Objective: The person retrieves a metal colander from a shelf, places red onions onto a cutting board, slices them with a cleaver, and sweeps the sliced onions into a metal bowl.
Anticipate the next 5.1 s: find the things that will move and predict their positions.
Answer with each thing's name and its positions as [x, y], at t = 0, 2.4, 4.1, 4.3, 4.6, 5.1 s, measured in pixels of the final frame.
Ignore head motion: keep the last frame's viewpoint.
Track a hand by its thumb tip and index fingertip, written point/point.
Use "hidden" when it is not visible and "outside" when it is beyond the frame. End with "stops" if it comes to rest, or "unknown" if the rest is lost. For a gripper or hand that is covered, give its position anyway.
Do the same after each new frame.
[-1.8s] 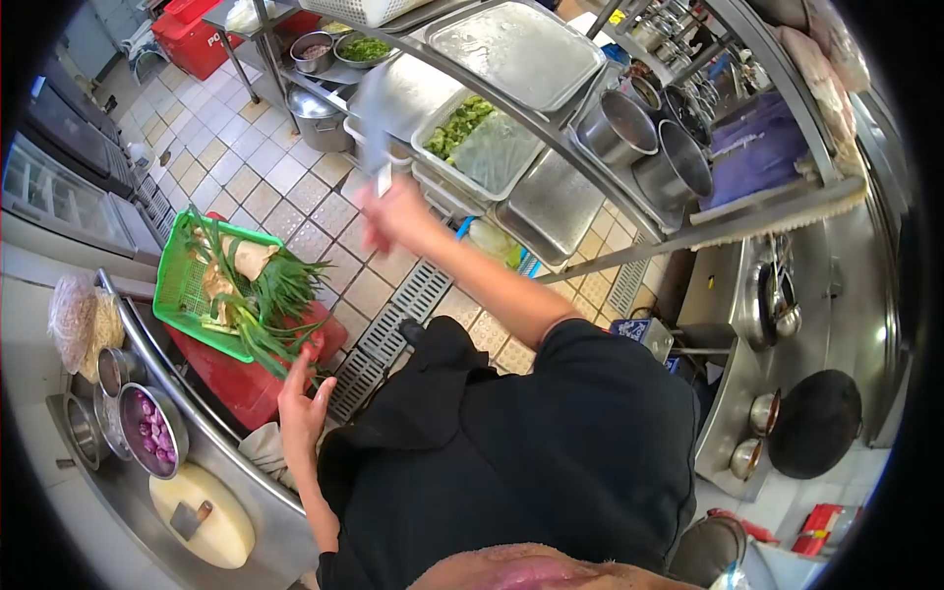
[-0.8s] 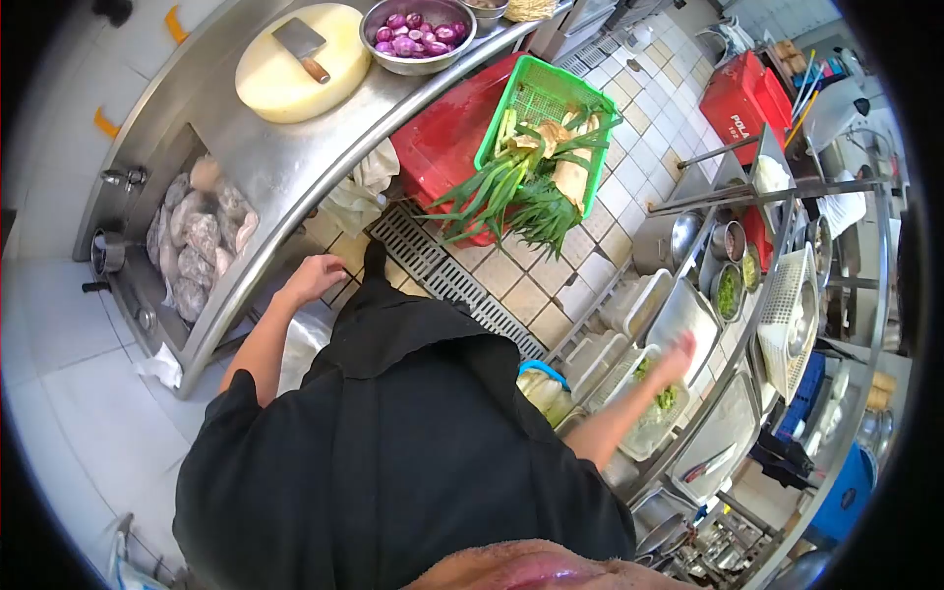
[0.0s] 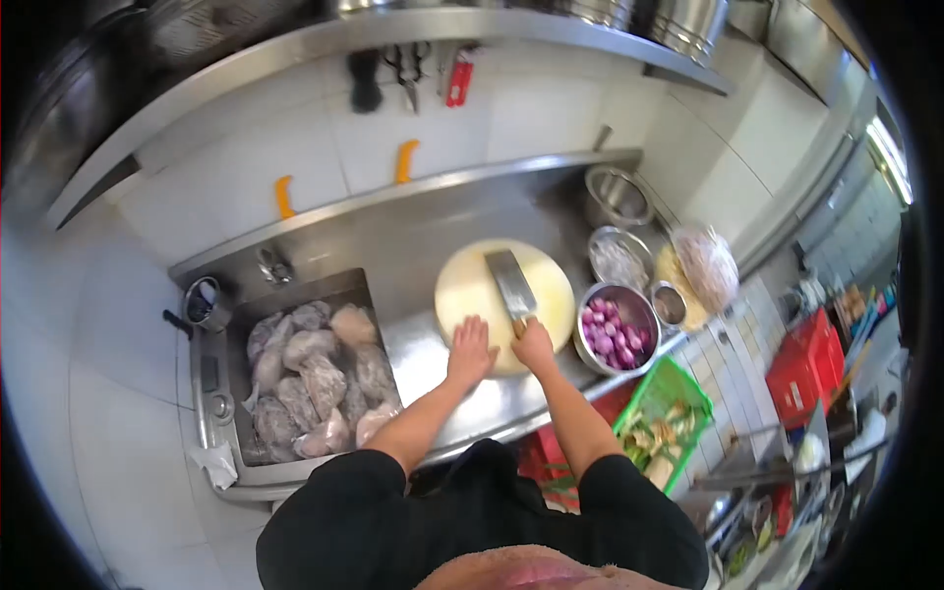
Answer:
wooden-handled cleaver: [512, 289] [500, 325] stops
perforated steel colander: hidden hidden hidden [301, 386] [362, 357] [549, 244]

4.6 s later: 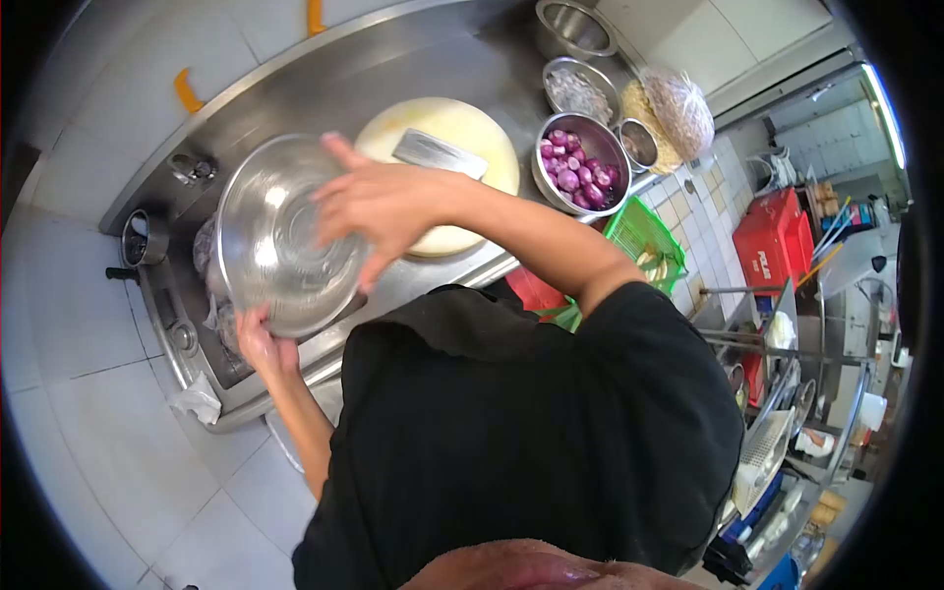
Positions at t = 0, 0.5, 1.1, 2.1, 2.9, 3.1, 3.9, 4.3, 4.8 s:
wooden-handled cleaver: [440, 153] [440, 153] [440, 176] [677, 227] [504, 74] [482, 65] [565, 141] [576, 185] [507, 219]
perforated steel colander: [295, 233] [496, 73] [478, 72] [478, 72] [478, 72] [476, 70] [544, 150] [559, 165] [558, 169]
steel bowl of red onions: [580, 165] [580, 165] [580, 165] [577, 166] [293, 128] [299, 142] stops
peeled red onion: hidden hidden hidden hidden hidden hidden [317, 125] [454, 210] [457, 209]
left hand: [265, 308]/[251, 283] [442, 220]/[414, 190] [461, 246]/[445, 212] [548, 171]/[548, 171] [287, 172]/[286, 170] [287, 182]/[287, 180] [327, 131]/[317, 115] [462, 224]/[453, 199] [459, 219]/[455, 204]
right hand: [364, 277]/[327, 243] [509, 102]/[511, 98] [487, 219]/[491, 203] [636, 264]/[639, 267] [499, 122]/[506, 117] [488, 110]/[492, 104] [556, 194]/[560, 194] [570, 225]/[578, 229] [526, 253]/[536, 254]

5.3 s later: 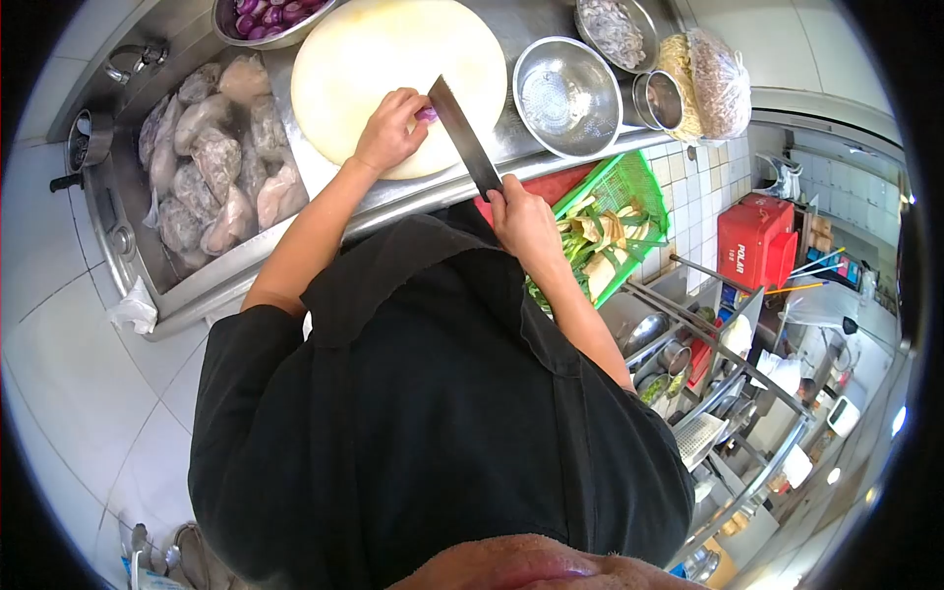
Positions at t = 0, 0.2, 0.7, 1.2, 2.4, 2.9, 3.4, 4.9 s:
wooden-handled cleaver: [466, 140] [462, 142] [470, 142] [456, 144] [464, 136] [451, 137] [448, 140] [473, 122]
left hand: [423, 120]/[425, 102] [424, 122]/[425, 102] [422, 136]/[429, 115] [422, 139]/[432, 127] [425, 128]/[419, 110] [424, 130]/[425, 123] [423, 129]/[424, 121] [429, 140]/[421, 119]
right hand: [492, 193]/[507, 197] [485, 197]/[500, 198] [493, 190]/[503, 182] [484, 193]/[493, 187] [484, 181]/[497, 180] [477, 190]/[488, 188] [475, 189]/[486, 190] [495, 167]/[505, 167]

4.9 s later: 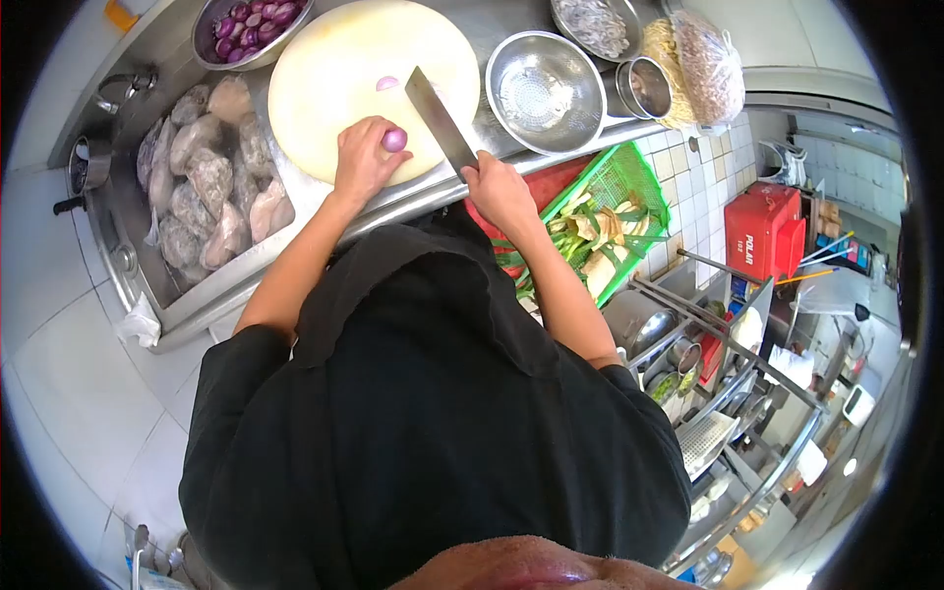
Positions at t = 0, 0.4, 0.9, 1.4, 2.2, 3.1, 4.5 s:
wooden-handled cleaver: [443, 125] [418, 139] [415, 146] [411, 146] [419, 144] [413, 145] [429, 124]
left hand: [402, 147]/[392, 127] [390, 148]/[395, 137] [391, 149]/[392, 140] [388, 151]/[387, 142] [394, 146]/[395, 136] [392, 145]/[391, 138] [298, 3]/outside
right hand: [468, 169]/[479, 169] [453, 187]/[466, 186] [447, 190]/[459, 189] [443, 192]/[455, 190] [447, 193]/[461, 192] [442, 194]/[457, 195] [449, 165]/[464, 163]

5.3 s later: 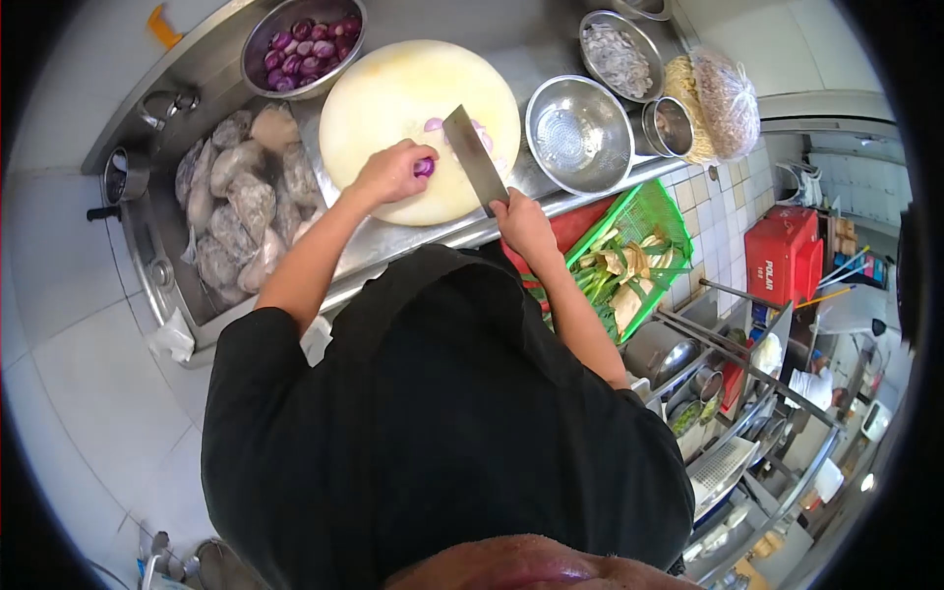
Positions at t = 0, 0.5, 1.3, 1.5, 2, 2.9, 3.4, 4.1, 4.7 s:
wooden-handled cleaver: [476, 162] [462, 175] [470, 178] [462, 183] [459, 184] [470, 181] [452, 188] [450, 190] [459, 184]
peeled red onion: [423, 167] [422, 166] [438, 184] [437, 185] [439, 189] [431, 182] [434, 193] [433, 192] [434, 183]
left hand: [419, 181]/[431, 159] [408, 169]/[404, 151] [441, 197]/[441, 172] [433, 197]/[435, 179] [432, 196]/[438, 186] [431, 188]/[428, 170] [431, 194]/[433, 184] stops
right hand: [494, 203]/[506, 203] [489, 223]/[503, 221] [491, 216]/[504, 213] [488, 225]/[501, 224] [487, 233]/[498, 233] [493, 218]/[506, 216] [482, 234]/[494, 233] [481, 235]/[493, 234] [486, 230]/[500, 228]

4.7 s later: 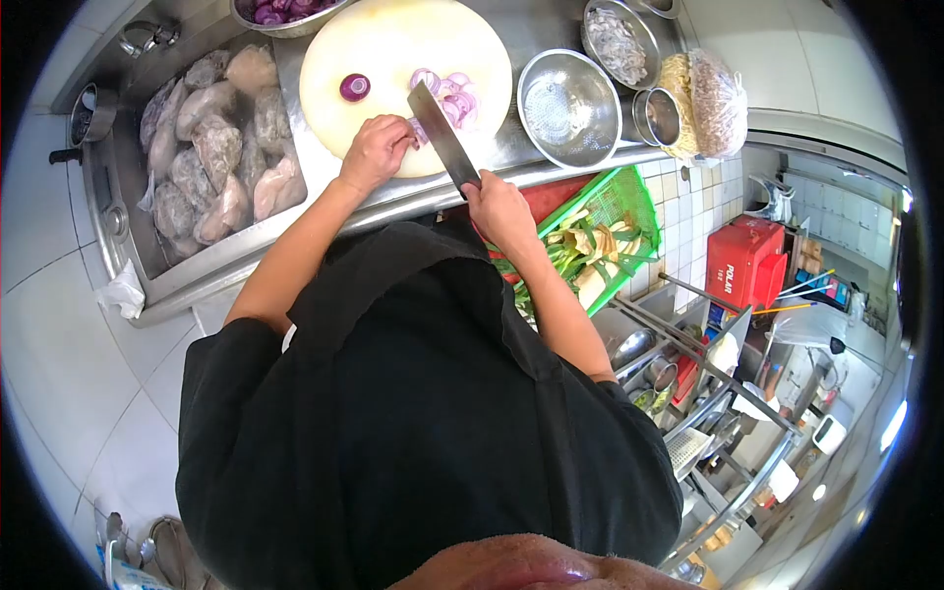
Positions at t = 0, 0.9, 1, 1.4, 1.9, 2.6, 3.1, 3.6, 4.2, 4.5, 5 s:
peeled red onion: [354, 87] [354, 87] [354, 87] [354, 87] [354, 87] [354, 87] [354, 87] [354, 87] [354, 87] [354, 87] [407, 131]
left hand: [409, 141]/[410, 135] [402, 161]/[408, 150] [405, 163]/[407, 151] [407, 158]/[414, 145] [408, 158]/[411, 145] [426, 146]/[420, 127] [422, 147]/[424, 140] [420, 147]/[422, 140] [417, 143]/[418, 137] [406, 127]/[408, 117] [404, 142]/[402, 124]
right hand: [467, 187]/[481, 188] [479, 184]/[491, 185] [473, 188]/[485, 189] [461, 194]/[472, 194] [456, 194]/[470, 193] [472, 176]/[483, 177] [462, 187]/[475, 189] [460, 187]/[473, 190] [462, 193]/[475, 195] [466, 174]/[479, 174] [475, 168]/[488, 171]

